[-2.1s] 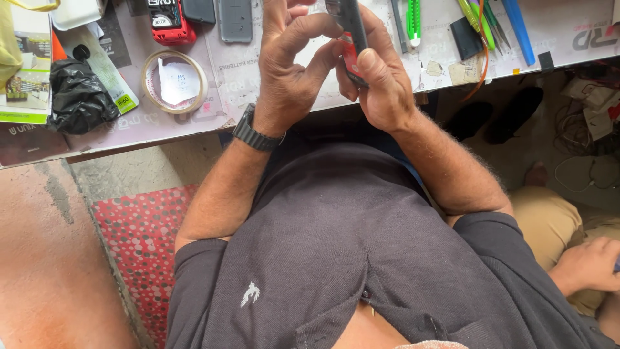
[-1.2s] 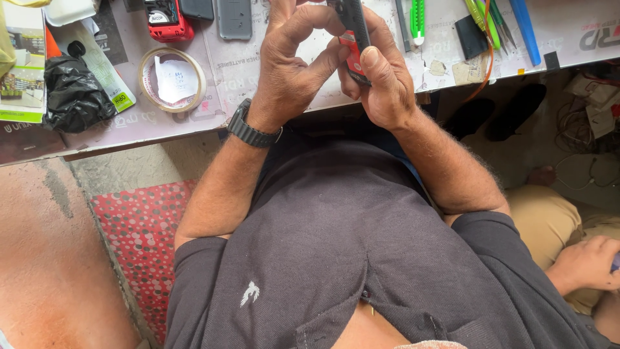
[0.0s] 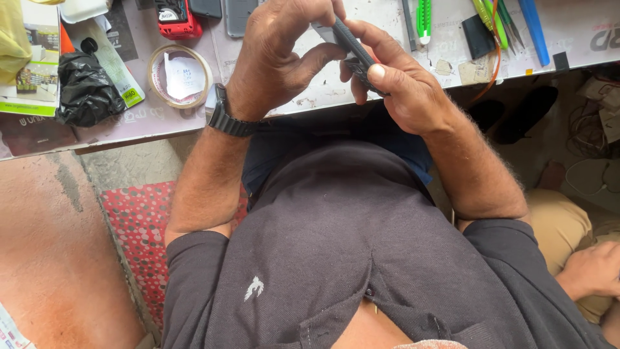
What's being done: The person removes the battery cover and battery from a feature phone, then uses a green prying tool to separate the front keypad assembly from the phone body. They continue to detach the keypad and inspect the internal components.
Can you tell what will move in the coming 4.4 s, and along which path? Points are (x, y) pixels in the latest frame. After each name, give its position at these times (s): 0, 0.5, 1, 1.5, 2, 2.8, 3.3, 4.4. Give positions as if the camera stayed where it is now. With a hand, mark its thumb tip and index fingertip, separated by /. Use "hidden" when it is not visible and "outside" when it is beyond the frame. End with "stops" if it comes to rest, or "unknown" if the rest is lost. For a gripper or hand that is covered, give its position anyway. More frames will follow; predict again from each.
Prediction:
feature phone body: (357, 51) (354, 59) (349, 63) (343, 64) (344, 64) (365, 63) (369, 64) (367, 57)
phone front cover with keypad: (353, 51) (350, 60) (346, 64) (340, 65) (342, 64) (365, 63) (369, 64) (367, 57)
left hand: (351, 48)/(337, 21) (350, 60)/(333, 40) (347, 72)/(323, 49) (337, 64)/(333, 41) (333, 62)/(323, 51) (339, 40)/(331, 36) (345, 48)/(345, 41) (352, 35)/(336, 16)
right hand: (375, 72)/(347, 28) (370, 82)/(348, 43) (365, 83)/(347, 47) (360, 84)/(341, 48) (361, 83)/(343, 48) (389, 62)/(353, 42) (402, 57)/(358, 42) (400, 58)/(357, 38)

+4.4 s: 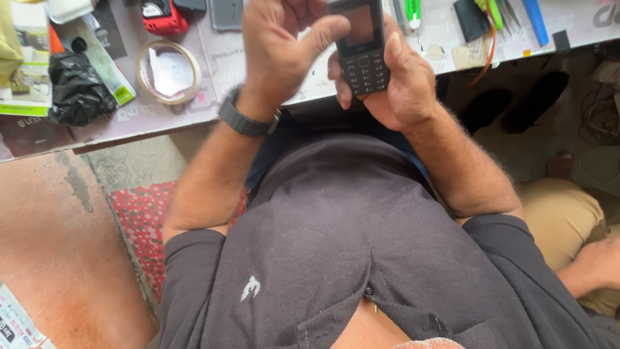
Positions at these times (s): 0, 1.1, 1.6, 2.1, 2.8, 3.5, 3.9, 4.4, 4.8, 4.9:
feature phone body: (361, 45) (380, 59) (381, 60) (378, 61) (368, 57) (371, 43) (365, 64) (359, 73) (354, 82) (352, 83)
phone front cover with keypad: (361, 45) (379, 65) (380, 65) (385, 61) (371, 56) (366, 44) (361, 64) (356, 74) (351, 83) (349, 84)
left hand: (345, 23)/(328, 3) (388, 70)/(353, 43) (390, 67)/(354, 45) (372, 63)/(360, 16) (367, 43)/(364, 2) (366, 47)/(354, 12) (356, 66)/(337, 39) (352, 74)/(331, 52) (348, 91)/(325, 62) (347, 90)/(327, 62)
right hand: (396, 44)/(351, 26) (406, 78)/(374, 29) (403, 77)/(377, 33) (411, 47)/(367, 38) (392, 39)/(358, 24) (379, 59)/(359, 11) (370, 82)/(355, 35) (365, 90)/(345, 48) (360, 98)/(342, 59) (359, 100)/(340, 61)

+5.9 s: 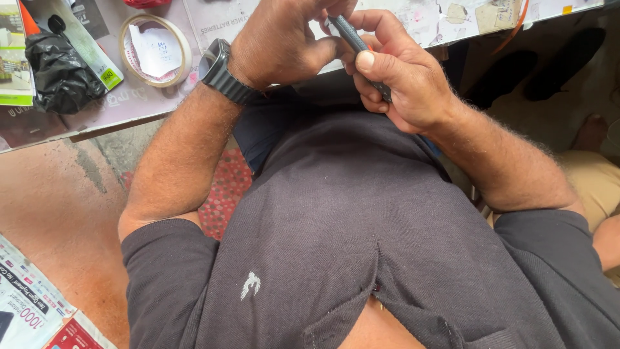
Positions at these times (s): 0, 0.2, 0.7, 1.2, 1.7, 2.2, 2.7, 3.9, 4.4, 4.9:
feature phone body: (358, 48) (360, 47) (364, 53) (359, 58) (362, 59) (373, 66) (383, 78) (389, 88) stops
phone front cover with keypad: (355, 48) (356, 47) (361, 53) (356, 58) (359, 58) (370, 70) (383, 79) (389, 88) stops
left hand: (341, 42)/(333, 25) (341, 41)/(337, 21) (343, 44)/(337, 28) (340, 50)/(333, 36) (339, 50)/(338, 36) (343, 50)/(346, 31) (342, 60)/(364, 26) (352, 70)/(371, 33) (360, 73)/(368, 39) (375, 78)/(364, 62)
right hand: (363, 57)/(342, 24) (365, 57)/(344, 22) (367, 61)/(346, 27) (366, 65)/(344, 34) (369, 66)/(345, 38) (386, 63)/(355, 47) (406, 70)/(368, 60) (424, 65)/(368, 56) (407, 62)/(369, 87) (401, 64)/(366, 87)

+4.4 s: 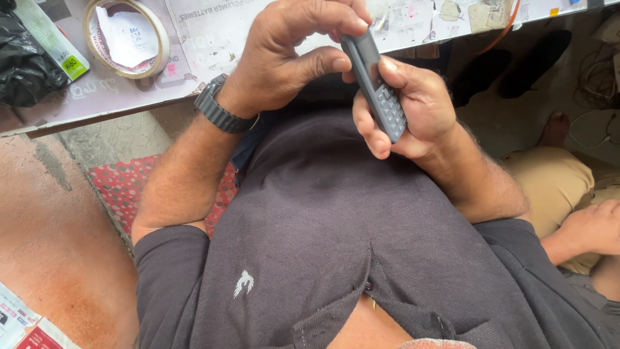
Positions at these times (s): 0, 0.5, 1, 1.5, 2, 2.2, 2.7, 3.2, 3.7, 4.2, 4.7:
feature phone body: (370, 85) (373, 86) (370, 83) (374, 75) (374, 66) (368, 65) (355, 49) (341, 26) (337, 22) (338, 15) (336, 12)
phone front cover with keypad: (376, 83) (379, 84) (375, 82) (378, 74) (377, 63) (372, 64) (357, 47) (344, 24) (339, 19) (341, 13) (339, 10)
left hand: (348, 66)/(356, 32) (362, 72)/(352, 56) (356, 86)/(347, 64) (368, 136)/(365, 95) (374, 140)/(367, 108) (363, 101)/(349, 60) (337, 70)/outside (323, 44)/outside (324, 40)/outside (311, 26)/outside (309, 25)/outside
right hand: (392, 57)/(354, 81) (386, 59)/(352, 81) (390, 53)/(355, 89) (395, 45)/(351, 72) (386, 67)/(355, 46) (373, 97)/(345, 44) (348, 90)/(348, 28) (339, 64)/outside (339, 62)/outside (338, 50)/outside (336, 50)/outside

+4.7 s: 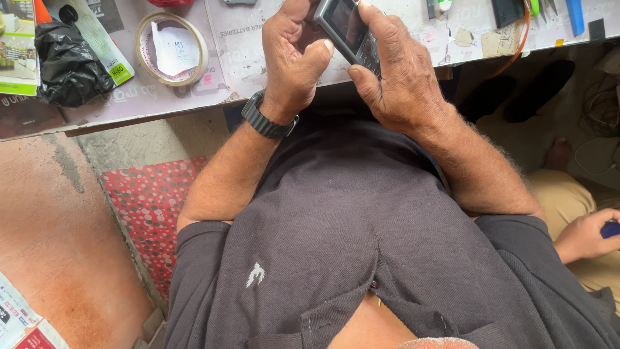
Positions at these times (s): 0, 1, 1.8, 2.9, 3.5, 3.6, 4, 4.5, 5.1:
feature phone body: (351, 35) (348, 38) (346, 22) (352, 22) (354, 26) (355, 26) (357, 31) (365, 29) (364, 27)
phone front cover with keypad: (354, 33) (351, 36) (353, 20) (361, 19) (364, 21) (365, 21) stops
left hand: (326, 45)/(340, 7) (346, 56)/(338, 16) (338, 46)/outside (349, 38)/outside (350, 38)/outside (349, 40)/outside (346, 36)/outside (353, 71)/outside (370, 60)/(346, 1)
right hand: (349, 68)/(369, 11) (368, 28)/(361, 60) (354, 54)/outside (367, 69)/outside (365, 68)/outside (368, 69)/outside (362, 61)/outside (359, 74)/outside (347, 56)/outside

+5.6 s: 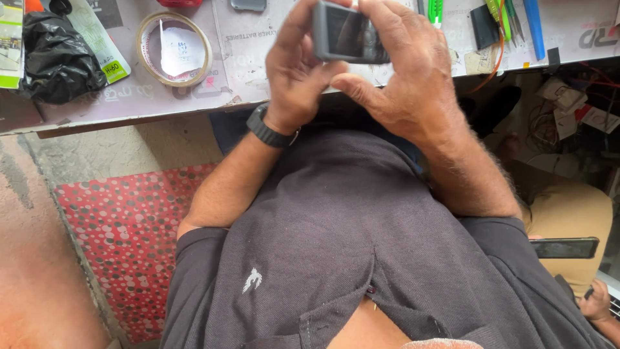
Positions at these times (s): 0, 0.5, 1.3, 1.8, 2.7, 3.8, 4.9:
feature phone body: (351, 36) (349, 45) (357, 44) (352, 36) (309, 45) (324, 45) (329, 62)
phone front cover with keypad: (354, 34) (350, 43) (364, 42) (357, 35) (320, 42) (356, 30) hidden
left hand: (342, 69)/outside (319, 65)/outside (365, 74)/(339, 20) (357, 64)/(331, 5) (281, 20)/(307, 22) (288, 17)/(317, 4) (295, 38)/(328, 36)
right hand: (340, 83)/(368, 11) (350, 85)/(376, 30) (342, 75)/(358, 2) (329, 74)/(359, 3) (323, 71)/(334, 27) (348, 46)/(364, 4) (351, 66)/(343, 66)

